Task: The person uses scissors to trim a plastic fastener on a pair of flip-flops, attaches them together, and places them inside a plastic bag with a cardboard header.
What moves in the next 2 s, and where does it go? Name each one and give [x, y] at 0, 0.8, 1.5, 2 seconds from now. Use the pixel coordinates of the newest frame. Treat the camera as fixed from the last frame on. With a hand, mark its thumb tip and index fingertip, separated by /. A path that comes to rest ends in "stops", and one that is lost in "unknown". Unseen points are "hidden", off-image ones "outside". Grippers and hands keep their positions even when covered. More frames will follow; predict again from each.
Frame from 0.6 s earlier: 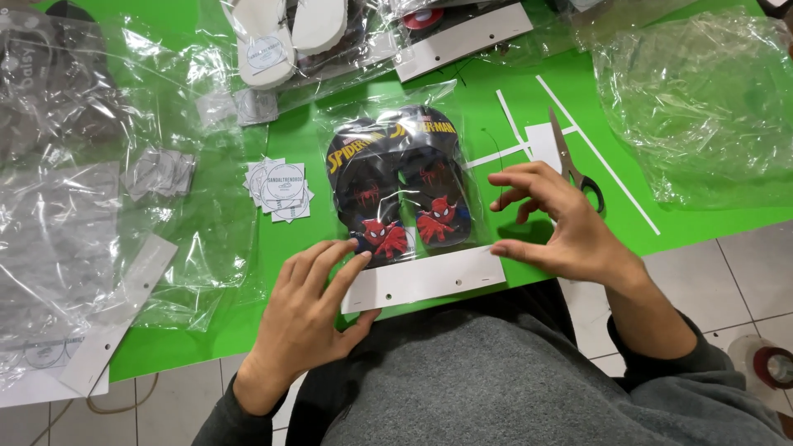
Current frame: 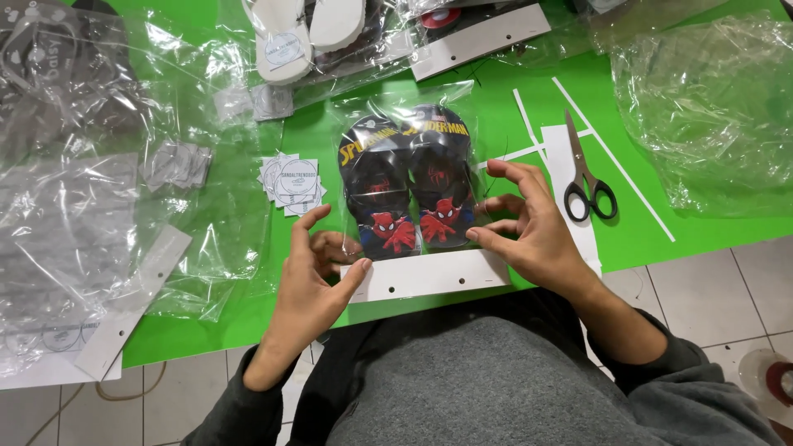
left hand: [365, 265]/[326, 207] [326, 240]/[318, 217] [305, 223]/[304, 206] [335, 233]/[305, 205]
right hand: [471, 234]/[490, 166] [496, 191]/[529, 128] [440, 292]/[433, 276] [440, 266]/[440, 260]

